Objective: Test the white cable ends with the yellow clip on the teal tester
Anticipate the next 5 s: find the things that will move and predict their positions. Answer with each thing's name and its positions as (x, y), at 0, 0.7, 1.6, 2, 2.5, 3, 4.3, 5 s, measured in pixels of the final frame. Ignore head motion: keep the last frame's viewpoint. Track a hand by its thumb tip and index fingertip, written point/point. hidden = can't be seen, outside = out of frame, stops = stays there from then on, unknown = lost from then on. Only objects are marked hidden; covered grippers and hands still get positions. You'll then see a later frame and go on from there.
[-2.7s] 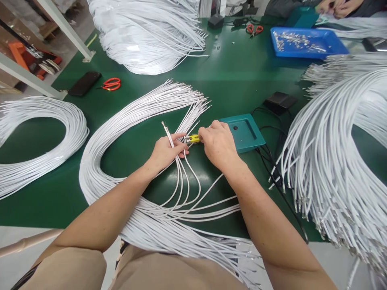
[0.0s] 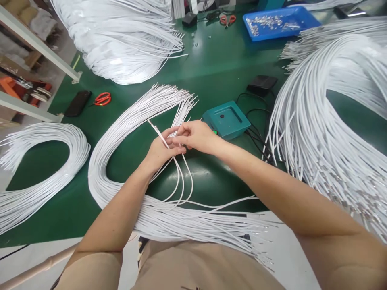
white cable: (190, 176) (187, 176) (186, 177) (187, 178) (187, 175) (187, 172) (192, 208) hidden
left hand: (186, 151)/(180, 129) (184, 147)/(178, 125) (183, 148)/(179, 125) (179, 145)/(180, 132) (180, 144)/(179, 134) (182, 144)/(179, 134) (179, 145)/(181, 144) (177, 144)/(176, 131)
right hand: (174, 140)/(178, 140) (173, 130)/(183, 142) (174, 131)/(183, 141) (178, 136)/(180, 142) (193, 134)/(191, 131) (188, 132)/(190, 133) (181, 188)/(192, 195) (167, 135)/(172, 138)

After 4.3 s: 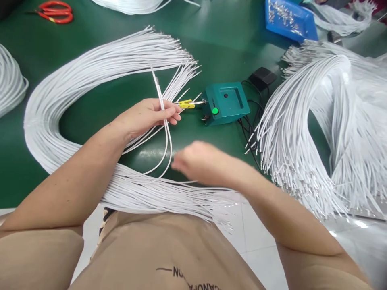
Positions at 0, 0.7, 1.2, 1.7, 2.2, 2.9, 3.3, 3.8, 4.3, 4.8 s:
white cable: (171, 150) (175, 149) (175, 147) (176, 149) (175, 148) (171, 149) (174, 149) (176, 149) stops
white cable: (166, 147) (162, 145) (162, 143) (160, 145) (160, 145) (157, 148) (158, 147) (160, 147) (165, 144) (166, 144)
left hand: (178, 112)/(178, 112) (176, 109)/(177, 94) (177, 111)/(175, 90) (177, 114)/(176, 82) (176, 114)/(177, 84) (175, 113)/(179, 101) (176, 112)/(177, 97) (174, 114)/(174, 101) (175, 113)/(174, 100) (176, 116)/(174, 103)
right hand: (172, 160)/(183, 169) (167, 94)/(171, 100) (168, 92)/(173, 99) (168, 84)/(173, 97) (172, 84)/(177, 103) (177, 105)/(182, 110) (173, 100)/(174, 107) (184, 102)/(182, 100) (190, 102)/(188, 104) (189, 100)/(189, 99)

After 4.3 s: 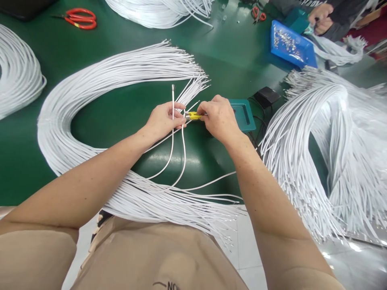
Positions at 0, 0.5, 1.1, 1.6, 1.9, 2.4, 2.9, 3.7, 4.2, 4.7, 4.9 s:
white cable: (184, 157) (183, 157) (183, 164) (210, 157) hidden hidden hidden hidden hidden hidden hidden
white cable: (172, 151) (172, 151) (169, 155) (175, 154) (180, 163) (179, 156) (182, 156) stops
left hand: (185, 123)/(185, 110) (185, 125)/(184, 113) (185, 123)/(182, 109) (190, 115)/(190, 112) (197, 127)/(195, 131) (196, 120)/(191, 117) (194, 121)/(191, 125) (195, 119)/(191, 122) (192, 119)/(191, 105) (191, 120)/(197, 107) (192, 120)/(192, 92)
right hand: (200, 113)/(198, 116) (200, 112)/(199, 111) (180, 141)/(181, 139) (181, 192)/(175, 194) (188, 140)/(191, 148) (191, 106)/(193, 116) (194, 94)/(192, 111) (197, 100)/(190, 108) (193, 107)/(192, 109) (194, 113)/(195, 118) (201, 97)/(191, 105)

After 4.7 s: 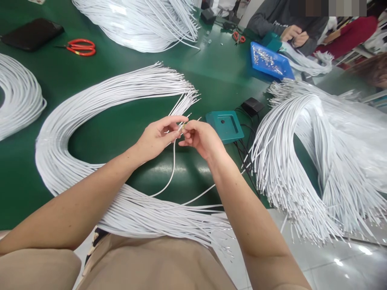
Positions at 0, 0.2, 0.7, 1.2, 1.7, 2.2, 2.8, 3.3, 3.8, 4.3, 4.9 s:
white cable: (174, 166) (176, 168) (178, 168) (179, 168) (172, 168) (173, 168) (176, 169) (176, 169) (176, 169) (176, 170) (198, 187)
left hand: (182, 133)/(187, 121) (183, 133)/(182, 108) (184, 133)/(182, 108) (184, 134)/(186, 111) (183, 134)/(180, 110) (182, 136)/(186, 117) (180, 135)/(179, 121) (181, 136)/(179, 122) (180, 137)/(179, 123) (181, 137)/(176, 120) (201, 178)/(205, 165)
right hand: (185, 127)/(186, 131) (190, 113)/(181, 120) (183, 116)/(179, 123) (183, 119)/(185, 128) (190, 111)/(186, 129) (183, 124)/(182, 131) (194, 126)/(191, 124) (197, 126)/(192, 128) (194, 124)/(193, 122) (219, 120)/(216, 121) (227, 146)/(225, 150)

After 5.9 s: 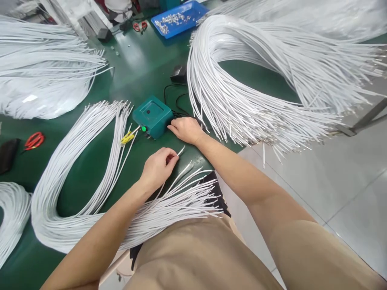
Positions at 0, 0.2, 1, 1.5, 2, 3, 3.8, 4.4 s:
white cable: (171, 164) (156, 172) (138, 174) (132, 175) (128, 177) (137, 171) (136, 175) (140, 181)
left hand: (177, 157)/(176, 159) (156, 153)/(150, 146) (126, 154)/(115, 135) (119, 155)/(111, 139) (114, 155)/(107, 141) (122, 150)/(116, 140) (121, 153)/(116, 143) (131, 165)/(127, 159)
right hand: (169, 126)/(174, 129) (159, 127)/(165, 135) (120, 141)/(120, 142) (114, 144)/(115, 145) (106, 146)/(113, 150) (130, 131)/(130, 133) (127, 119)/(126, 110) (160, 126)/(166, 134)

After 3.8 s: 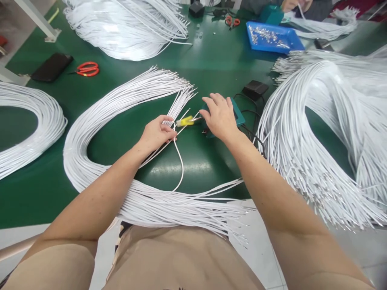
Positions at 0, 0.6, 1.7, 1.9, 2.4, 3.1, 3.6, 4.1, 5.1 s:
white cable: (182, 165) (217, 187) (248, 195) (248, 195) (248, 195) (248, 195) hidden hidden hidden
white cable: hidden hidden hidden hidden hidden (238, 221) (198, 175) (189, 166) (184, 166)
left hand: (177, 136)/(174, 122) (201, 161)/(197, 152) (194, 208)/(200, 198) (192, 208)/(198, 198) (219, 223)/(231, 226) (242, 224)/(239, 223) (202, 153)/(198, 146) (194, 144)/(187, 121) (186, 139)/(185, 119)
right hand: (202, 109)/(203, 99) (229, 133)/(226, 143) (232, 132)/(226, 142) (232, 132)/(225, 142) (231, 133)/(226, 142) (232, 133)/(228, 143) (225, 133)/(224, 141) (193, 113)/(187, 127) (184, 130)/(182, 132)

